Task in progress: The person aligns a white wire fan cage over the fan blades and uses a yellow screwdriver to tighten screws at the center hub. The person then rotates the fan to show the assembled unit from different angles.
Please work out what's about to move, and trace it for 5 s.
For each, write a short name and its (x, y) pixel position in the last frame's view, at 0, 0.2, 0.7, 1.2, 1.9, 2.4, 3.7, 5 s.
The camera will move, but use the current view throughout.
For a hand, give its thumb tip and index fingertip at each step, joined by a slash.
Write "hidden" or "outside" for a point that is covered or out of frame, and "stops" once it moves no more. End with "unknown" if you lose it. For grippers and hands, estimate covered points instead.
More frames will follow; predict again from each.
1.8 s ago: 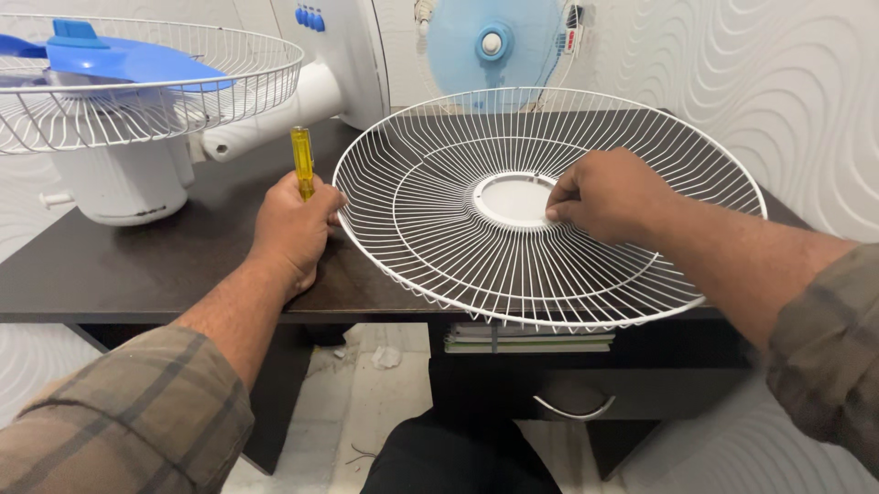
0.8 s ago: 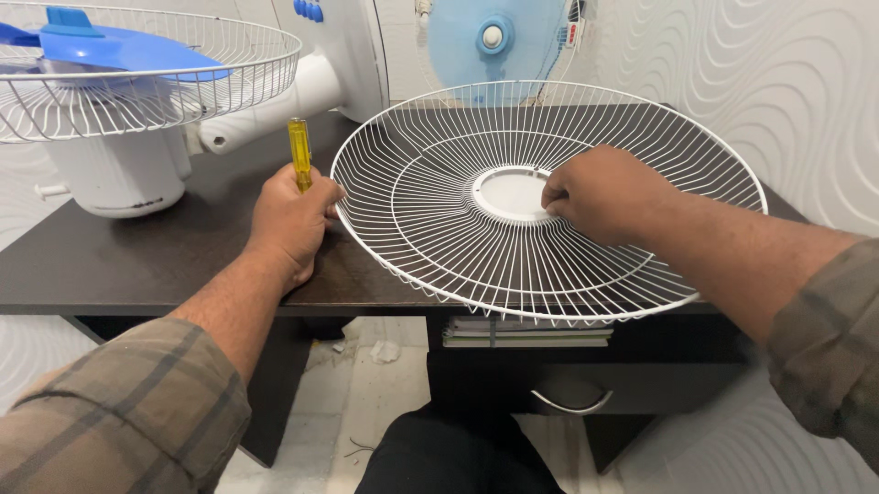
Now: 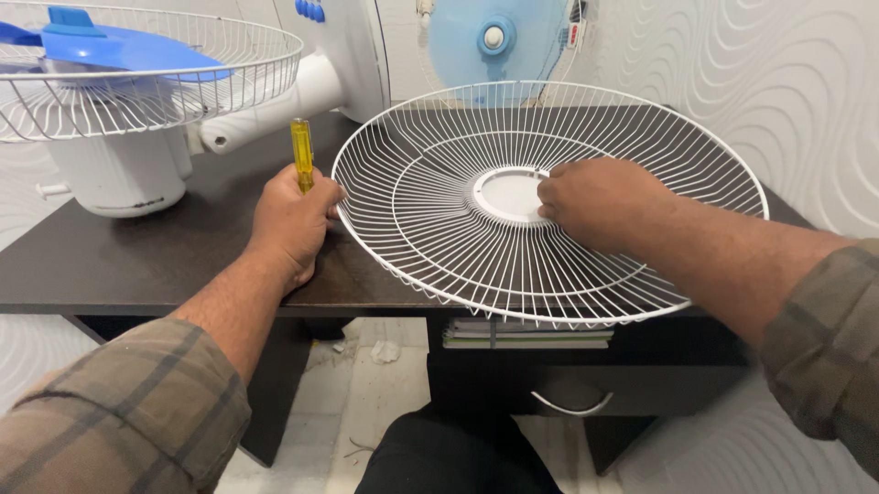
right hand: (545, 216)/(568, 214) (542, 213)/(565, 218) (565, 211)/(563, 202) (562, 211)/(555, 203) (559, 220)/(553, 211) (555, 222)/(554, 212) (543, 218)/(565, 224) (556, 217)/(562, 214)

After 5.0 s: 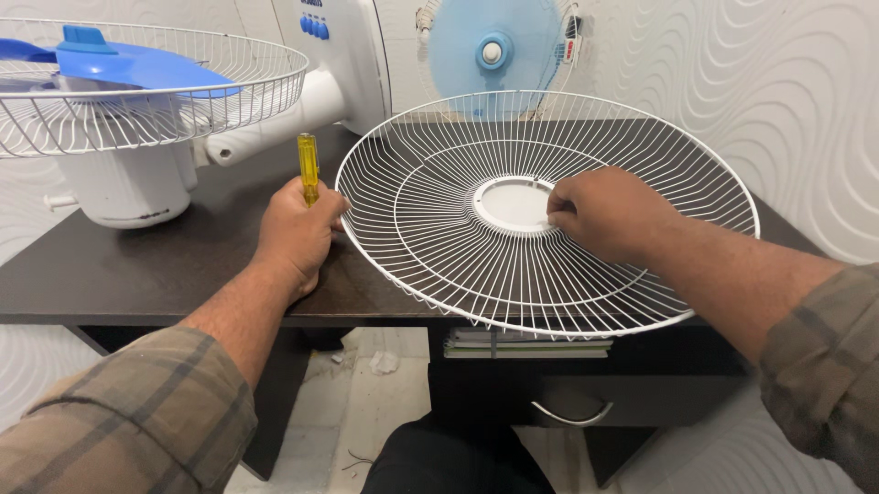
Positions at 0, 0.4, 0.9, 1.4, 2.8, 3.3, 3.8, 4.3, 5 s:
yellow screwdriver: (309, 173) (309, 173) (310, 175) (311, 175) (308, 172) (302, 169) (296, 171) (279, 169) (286, 161)
left hand: (345, 198)/(337, 203) (344, 199)/(338, 203) (346, 200)/(338, 203) (347, 200)/(338, 204) (345, 199)/(336, 202) (340, 194)/(331, 200) (336, 193)/(325, 200) (299, 183)/(309, 188) (317, 186)/(319, 181)
right hand: (554, 223)/(560, 219) (545, 228)/(559, 220) (550, 228)/(546, 220) (549, 225)/(554, 221) (546, 223)/(562, 223) (570, 158)/(589, 179) (861, 141)/(765, 164) (828, 164)/(747, 178) (804, 165)/(748, 180)

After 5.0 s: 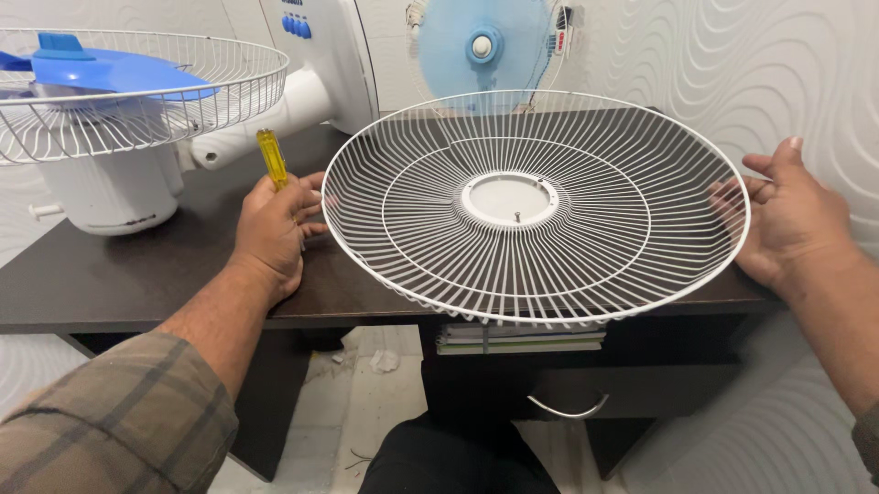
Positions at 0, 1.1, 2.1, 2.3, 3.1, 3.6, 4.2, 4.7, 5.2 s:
yellow screwdriver: (276, 166) (284, 167) (284, 167) (274, 163) (312, 124) (549, 135) (802, 151) (790, 173) (785, 172)
left hand: (307, 189)/(310, 184) (312, 188)/(313, 185) (325, 189)/(316, 186) (288, 171)/(307, 183) (312, 154)/(317, 133) (525, 178)/(520, 165) (472, 231)/(468, 200) (523, 250)/(472, 231) (512, 251)/(478, 228)
right hand: (795, 143)/(741, 162) (784, 146)/(737, 164) (776, 144)/(734, 163) (778, 145)/(737, 161) (790, 78)/(776, 97) (535, 128)/(509, 146) (823, 130)/(772, 146) (809, 157)/(771, 163) (809, 155)/(768, 161)

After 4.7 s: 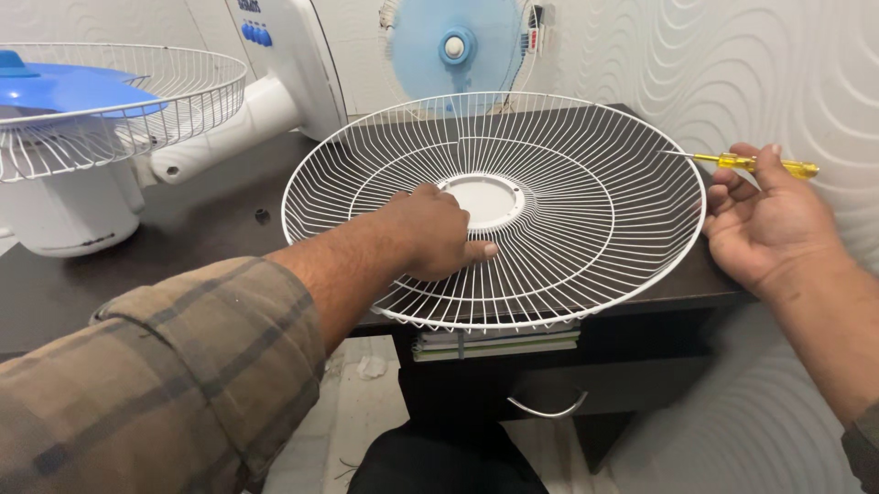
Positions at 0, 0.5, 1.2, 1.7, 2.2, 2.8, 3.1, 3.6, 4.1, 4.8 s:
yellow screwdriver: (755, 165) (751, 164) (749, 161) (738, 161) (738, 165) (740, 167) (739, 164) (747, 162) (757, 153) (529, 216)
left hand: (495, 256)/(444, 239) (484, 257)/(450, 235) (456, 205)/(453, 200) (483, 216)/(442, 205) (482, 226)/(453, 205) (467, 230)/(465, 218) (473, 218)/(470, 218) (434, 244)/(431, 240) (448, 264)/(439, 266) (464, 260)/(456, 255)
right hand: (773, 148)/(736, 155) (773, 146)/(734, 154) (771, 145)/(731, 152) (760, 146)/(722, 152) (759, 151)/(721, 157) (763, 150)/(724, 156) (761, 149)/(723, 156) (760, 151)/(741, 150) (701, 145)/(739, 133) (506, 270)/(530, 208)

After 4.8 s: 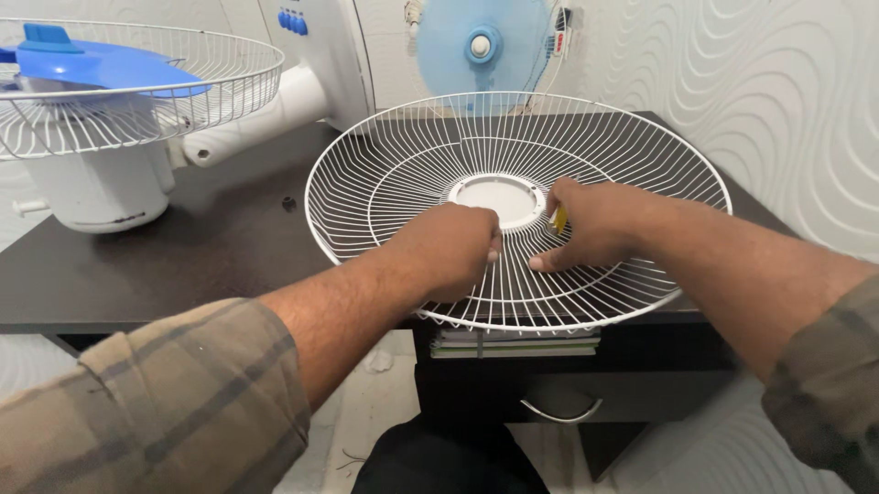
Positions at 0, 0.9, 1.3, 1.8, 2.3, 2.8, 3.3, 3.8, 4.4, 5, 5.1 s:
yellow screwdriver: (560, 217) (560, 217) (565, 209) (586, 206) (584, 203) (580, 201) (572, 201) stops
left hand: (493, 257)/(484, 251) (482, 220)/(481, 213) (484, 220)/(485, 212) (488, 227)/(490, 219) (488, 231)/(493, 223) (496, 230)/(499, 224) (489, 225)/(501, 220) (491, 231)/(473, 228) (482, 226)/(480, 227) (487, 227)/(475, 226) (486, 225)/(482, 223)
right hand: (534, 270)/(560, 208) (528, 273)/(556, 213) (533, 266)/(565, 216) (543, 237)/(568, 215) (545, 233)/(568, 217) (543, 231)/(568, 214) (539, 234)/(568, 208) (545, 243)/(568, 217) stops

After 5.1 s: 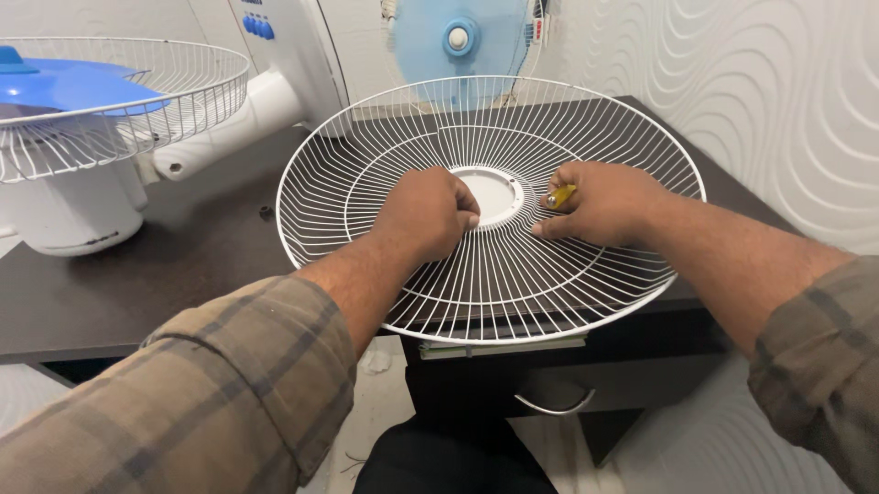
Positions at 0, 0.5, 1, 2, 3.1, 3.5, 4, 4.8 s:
yellow screwdriver: (560, 196) (560, 195) (561, 195) (562, 199) (570, 198) (568, 199) (567, 197) (520, 133)
left hand: (476, 222)/(472, 220) (480, 224)/(463, 222) (474, 222)/(479, 217) (475, 228)/(483, 214) (488, 229)/(489, 221) (486, 221)/(491, 191) (479, 218)/(477, 176) (482, 228)/(478, 223)
right hand: (533, 239)/(559, 211) (533, 236)/(558, 210) (533, 237)/(560, 208) (536, 239)/(561, 212) (541, 240)/(565, 209) (536, 240)/(561, 210) (543, 234)/(561, 213) (498, 134)/(499, 137)

